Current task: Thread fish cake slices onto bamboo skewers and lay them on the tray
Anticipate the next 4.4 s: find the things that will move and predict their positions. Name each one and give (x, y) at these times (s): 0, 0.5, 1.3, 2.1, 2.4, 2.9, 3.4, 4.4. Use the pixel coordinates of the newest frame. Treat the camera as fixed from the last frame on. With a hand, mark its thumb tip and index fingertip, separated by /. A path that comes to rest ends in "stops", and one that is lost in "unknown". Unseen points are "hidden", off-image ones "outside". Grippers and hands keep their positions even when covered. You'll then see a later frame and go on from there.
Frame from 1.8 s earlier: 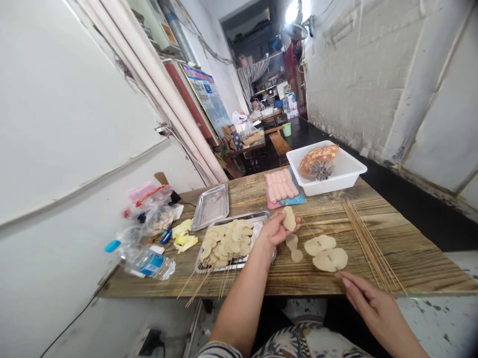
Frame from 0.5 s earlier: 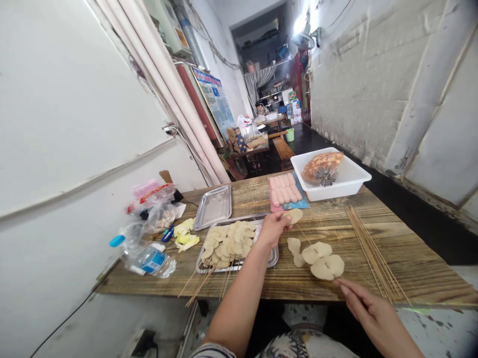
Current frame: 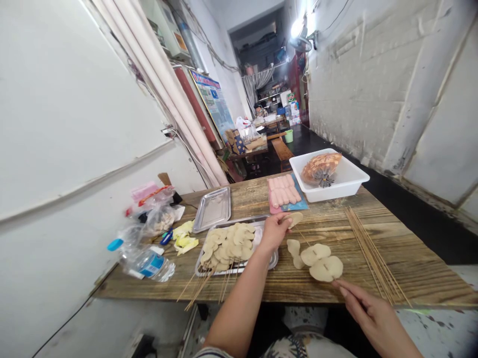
bamboo skewer with fish cake slices: (323, 265) (323, 265) (323, 263) (322, 258) (322, 258) (320, 254) (320, 255) (344, 245)
large oval fish cake slice: (294, 218) (296, 219) (296, 219) (299, 219) (300, 220) (304, 223) (306, 225) (332, 224)
left hand: (294, 220)/(295, 215) (296, 222)/(297, 217) (297, 219)/(297, 218) (298, 216)/(299, 215) (300, 217)/(300, 217) (300, 218)/(302, 217) (302, 219)/(305, 221) (296, 242)/(293, 242)
right hand: (342, 293)/(330, 283) (340, 292)/(329, 282) (341, 293)/(331, 281) (339, 288)/(330, 276) (337, 285)/(329, 275) (335, 282)/(327, 272) (334, 282)/(324, 273) (359, 277)/(351, 268)

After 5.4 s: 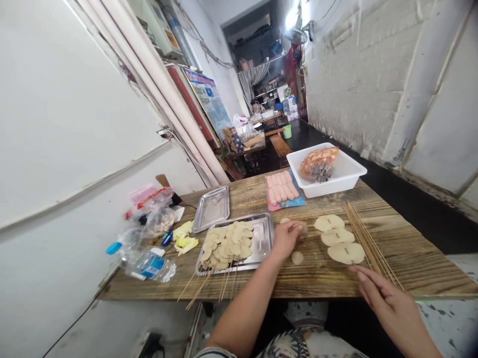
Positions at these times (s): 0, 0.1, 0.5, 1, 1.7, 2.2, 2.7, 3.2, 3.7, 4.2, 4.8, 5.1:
bamboo skewer with fish cake slices: (342, 246) (340, 246) (339, 245) (338, 246) (337, 246) (336, 247) (334, 251) (323, 256) stops
large oval fish cake slice: (329, 224) (327, 224) (326, 225) (326, 225) (325, 225) (323, 225) (320, 230) (308, 237) stops
elongated fish cake slice: (300, 228) (295, 224) (309, 237) (298, 235) stops
left hand: (303, 227)/(305, 224) (296, 222)/(297, 218) (313, 236)/(313, 229) unknown

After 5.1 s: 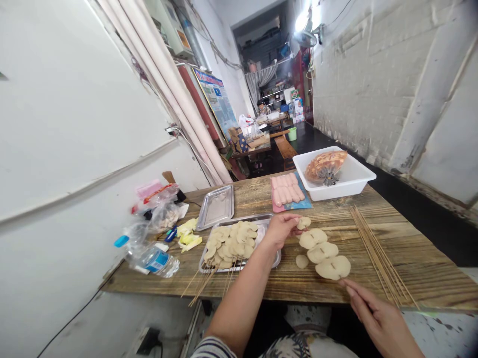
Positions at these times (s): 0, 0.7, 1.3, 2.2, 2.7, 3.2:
bamboo skewer with fish cake slices: (328, 261) (329, 261) (326, 256) (323, 246) (277, 242) (236, 244)
large oval fish cake slice: (313, 239) (315, 239) (312, 235) (311, 226) (265, 229) (234, 231)
small fish cake slice: (303, 223) (306, 224) (305, 221) (306, 215) (259, 220) (230, 225)
left hand: (303, 219)/(303, 218) (306, 220)/(303, 219) (301, 216)/(303, 217) (285, 219)/(290, 222) (244, 289)/(246, 320) (231, 297)/(230, 315)
right hand: (348, 295)/(339, 282) (350, 297)/(340, 283) (343, 289)/(333, 278) (339, 276)/(329, 266) (293, 263)/(291, 257) (236, 255)/(236, 261)

